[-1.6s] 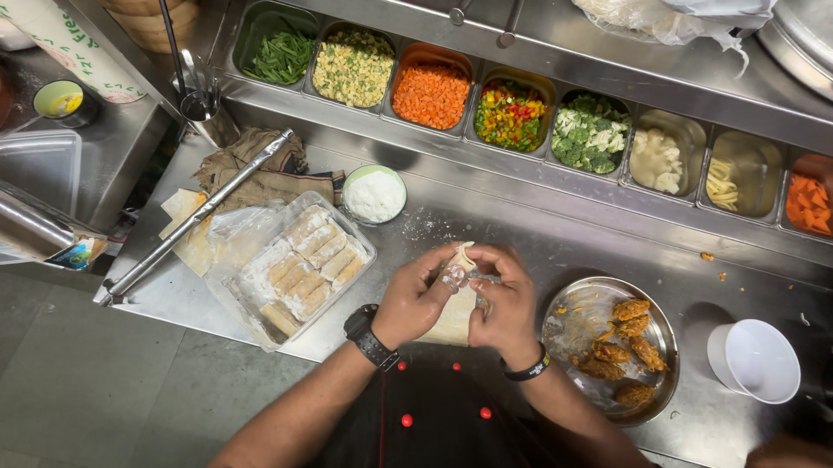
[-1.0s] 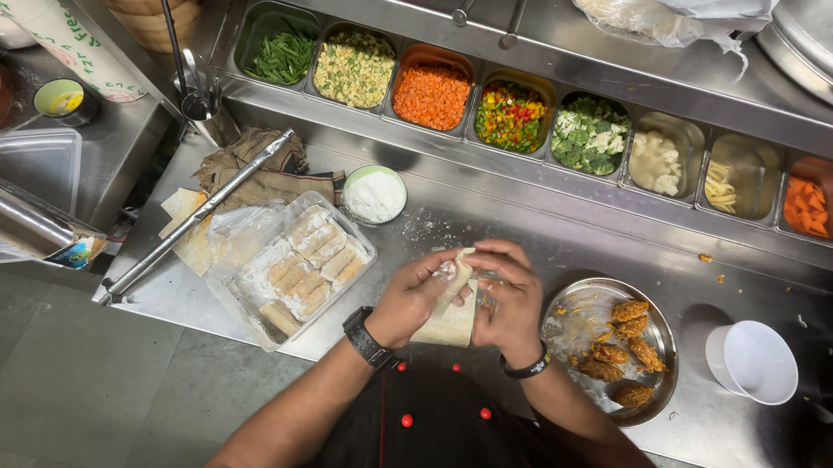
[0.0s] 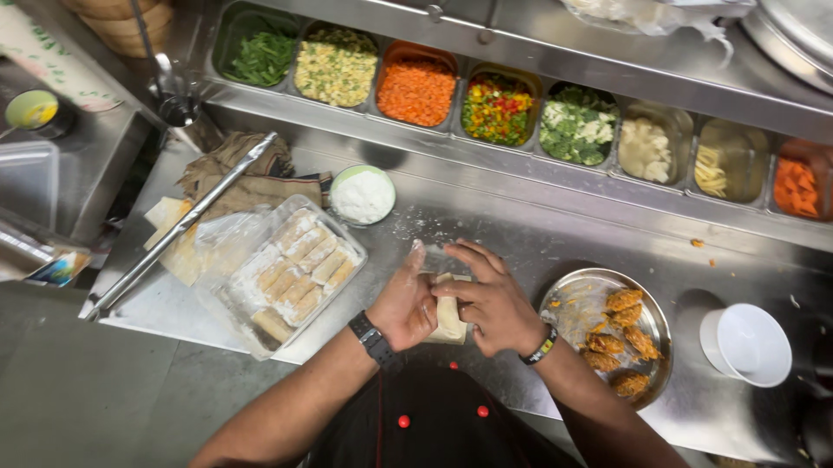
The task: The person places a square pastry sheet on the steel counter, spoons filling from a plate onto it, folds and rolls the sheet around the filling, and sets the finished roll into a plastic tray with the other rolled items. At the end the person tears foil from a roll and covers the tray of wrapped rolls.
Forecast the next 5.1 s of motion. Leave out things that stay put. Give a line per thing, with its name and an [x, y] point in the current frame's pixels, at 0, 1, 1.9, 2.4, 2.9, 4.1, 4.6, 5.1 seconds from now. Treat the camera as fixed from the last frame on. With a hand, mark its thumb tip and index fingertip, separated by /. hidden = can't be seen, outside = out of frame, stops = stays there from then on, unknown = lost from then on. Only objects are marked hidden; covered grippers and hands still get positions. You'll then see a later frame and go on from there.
rolled pastry spring roll: [445, 299] [433, 259] [454, 279] [444, 271] [439, 277] [430, 270] [436, 279] [421, 291]
left hand: [417, 244]/[458, 272] [452, 277]/[450, 259] [449, 294]/[470, 271] [449, 294]/[457, 254] [450, 297]/[453, 254] [432, 266]/[438, 246] [439, 280]/[451, 264] [417, 266]/[430, 251]
right hand: [471, 320]/[454, 304] [605, 192]/[604, 169] [489, 292]/[486, 282] [474, 324]/[475, 290] [471, 343]/[478, 332] [461, 300]/[458, 287] [457, 288]/[450, 272] [440, 315]/[435, 305]

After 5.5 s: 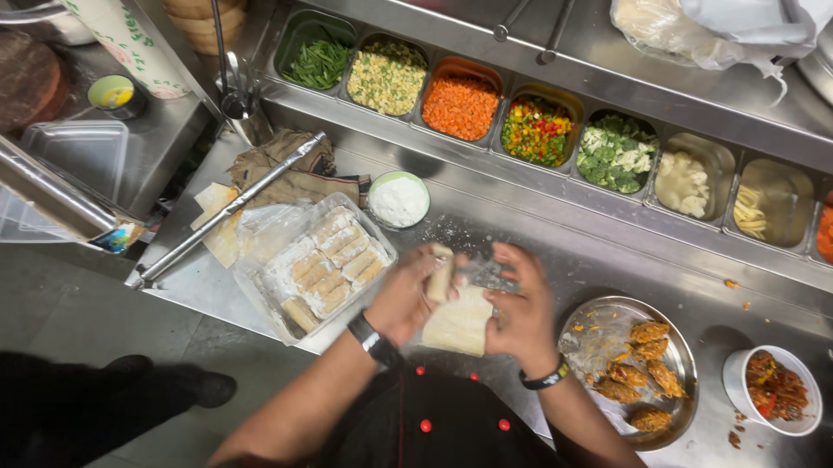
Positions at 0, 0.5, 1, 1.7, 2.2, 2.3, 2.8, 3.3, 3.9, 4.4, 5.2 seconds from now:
rolled pastry spring roll: [440, 273] hidden hidden hidden [276, 281] [278, 286] [277, 284] [275, 282] hidden hidden hidden
left hand: [438, 256]/[444, 245] [404, 197]/[400, 182] [410, 202]/[414, 182] [278, 270]/[274, 259] [261, 255]/[261, 256] [266, 259]/[264, 256] [275, 258]/[268, 250] [263, 276]/[265, 269] [295, 266]/[298, 249] [301, 263]/[303, 239] [290, 296]/[287, 281]
right hand: [492, 312]/[491, 295] [547, 348]/[545, 337] [548, 358]/[547, 345] [536, 327]/[532, 302] [535, 333]/[531, 318] [533, 334]/[530, 316] [530, 333]/[533, 305] [539, 329]/[547, 301] [538, 343]/[535, 325] [528, 351]/[529, 332] [511, 312]/[507, 283]

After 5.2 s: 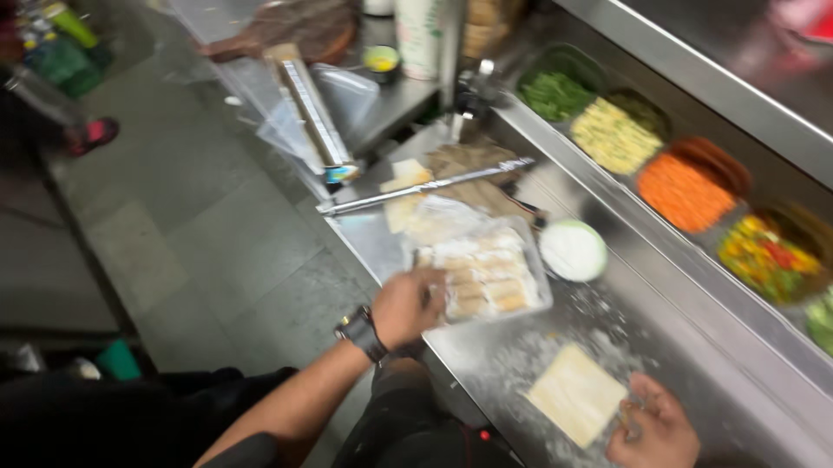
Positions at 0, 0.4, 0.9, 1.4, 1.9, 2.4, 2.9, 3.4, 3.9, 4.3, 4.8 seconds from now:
cardboard box of aluminium foil: [312, 114] [307, 107] [329, 105] [489, 211] [557, 244] [539, 252] [511, 246] [496, 250] [478, 245] [464, 251] [438, 240]
sheet of aluminium foil: hidden hidden hidden hidden hidden hidden [574, 283] [605, 283] [590, 278] [568, 283] [515, 271]
left hand: [438, 292]/[440, 278] [301, 119]/[291, 133] [328, 167]/[321, 180] [479, 227]/[500, 219] [556, 273]/[554, 256] [551, 274]/[539, 249] [526, 267]/[514, 251] [505, 264]/[500, 246] [494, 257]/[485, 246] [470, 243]/[478, 239] [437, 233]/[446, 238]
right hand: [625, 426]/[635, 392] [523, 307]/[527, 281] [362, 237]/[359, 211] [482, 309]/[482, 282] [546, 323]/[551, 300] [557, 269]/[571, 259] [622, 278]/[616, 245] [688, 292]/[682, 257] [699, 286]/[692, 254] [642, 284]/[645, 262] [568, 270]/[576, 265]

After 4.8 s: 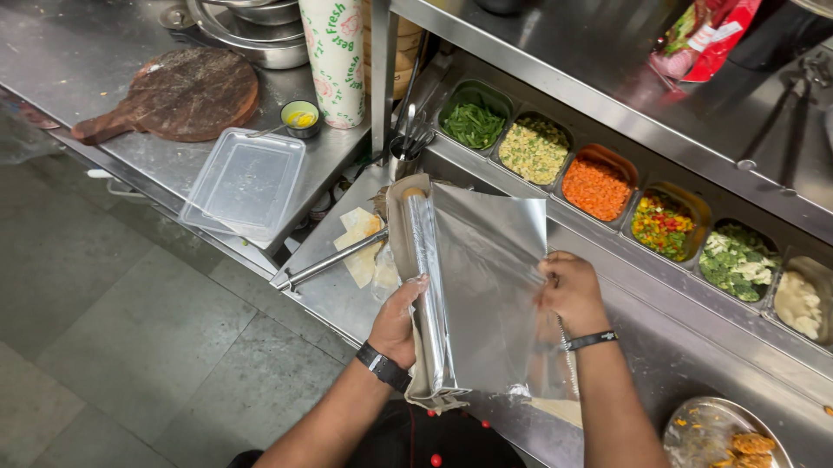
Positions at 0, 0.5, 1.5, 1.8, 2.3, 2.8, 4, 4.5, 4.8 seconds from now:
cardboard box of aluminium foil: [424, 289] [326, 254] [223, 186] [230, 182] stops
sheet of aluminium foil: [492, 294] [496, 297] [467, 324] [459, 325] [457, 304] [448, 304] [457, 302] [456, 303] [473, 292]
left hand: [424, 283]/[432, 285] [301, 240]/[347, 226] [217, 165]/[195, 161] [232, 180]/[216, 164] [444, 354]/[464, 320] [451, 360]/[458, 307] [417, 332]/[416, 327] [435, 376]/[435, 363] [464, 313]/[465, 310]
right hand: [537, 281]/[542, 275] [541, 291]/[544, 289] [502, 369]/[506, 352] [499, 370]/[506, 353] [500, 362]/[504, 346] [477, 351]/[453, 280] [516, 365]/[491, 339] [503, 347]/[493, 328] [501, 348]/[487, 334]

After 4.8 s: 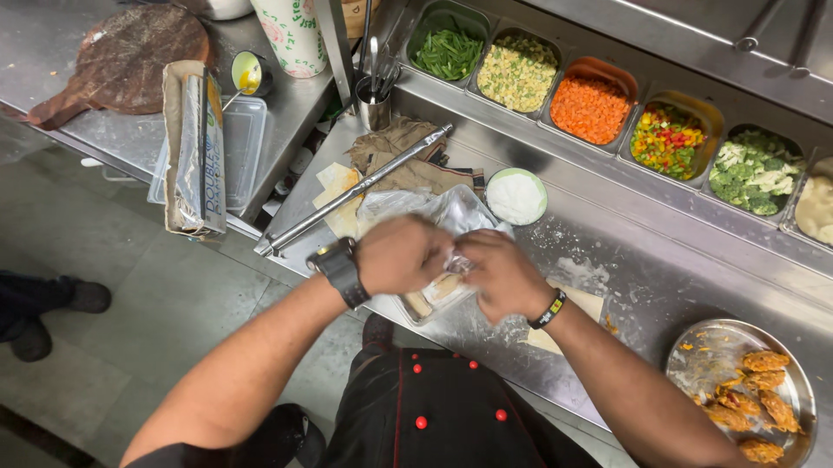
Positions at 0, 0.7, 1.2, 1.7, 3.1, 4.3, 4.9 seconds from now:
sheet of aluminium foil: [449, 234] [829, 347] [819, 435] [749, 350] [709, 324] [456, 222] [451, 241]
left hand: [438, 256]/[440, 253] [509, 198]/[507, 195] [492, 188]/[498, 180] [416, 241]/[419, 239] [443, 239]/[444, 225] [371, 216]/[366, 190] [436, 264]/[440, 244]
right hand: [485, 288]/[469, 275] [790, 422]/[807, 413] [770, 465]/[786, 455] [728, 393]/[742, 380] [697, 366]/[708, 350] [446, 282]/[436, 276] [462, 303]/[448, 295]

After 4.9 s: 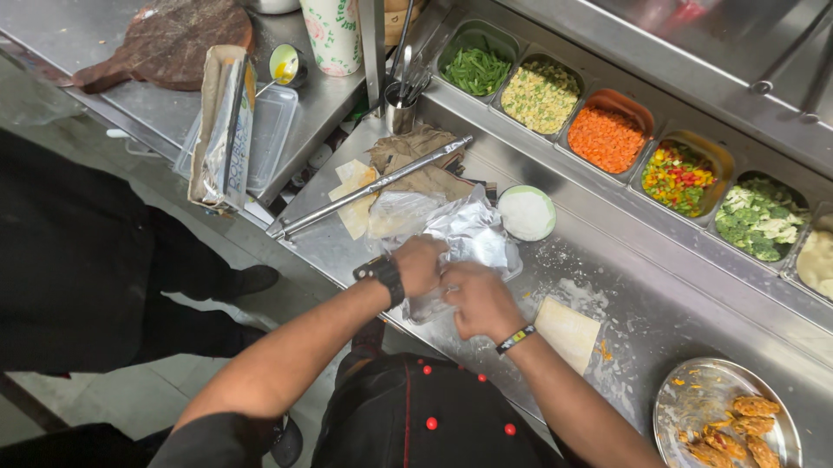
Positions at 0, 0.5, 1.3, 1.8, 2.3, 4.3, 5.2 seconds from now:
sheet of aluminium foil: [458, 247] [441, 248] [447, 247] [456, 250] [438, 249] [446, 269] [446, 269]
left hand: [441, 269]/[446, 249] [433, 312]/[442, 255] [427, 310]/[441, 259] [418, 312]/[439, 262] [428, 313]/[437, 259] [425, 310]/[421, 304] [505, 232]/[505, 226]
right hand: [462, 308]/[449, 299] [477, 289]/[456, 276] [468, 277]/[460, 258] [485, 322]/[466, 315] [471, 291]/[458, 272] [478, 265]/[473, 258] [584, 446]/[592, 442]

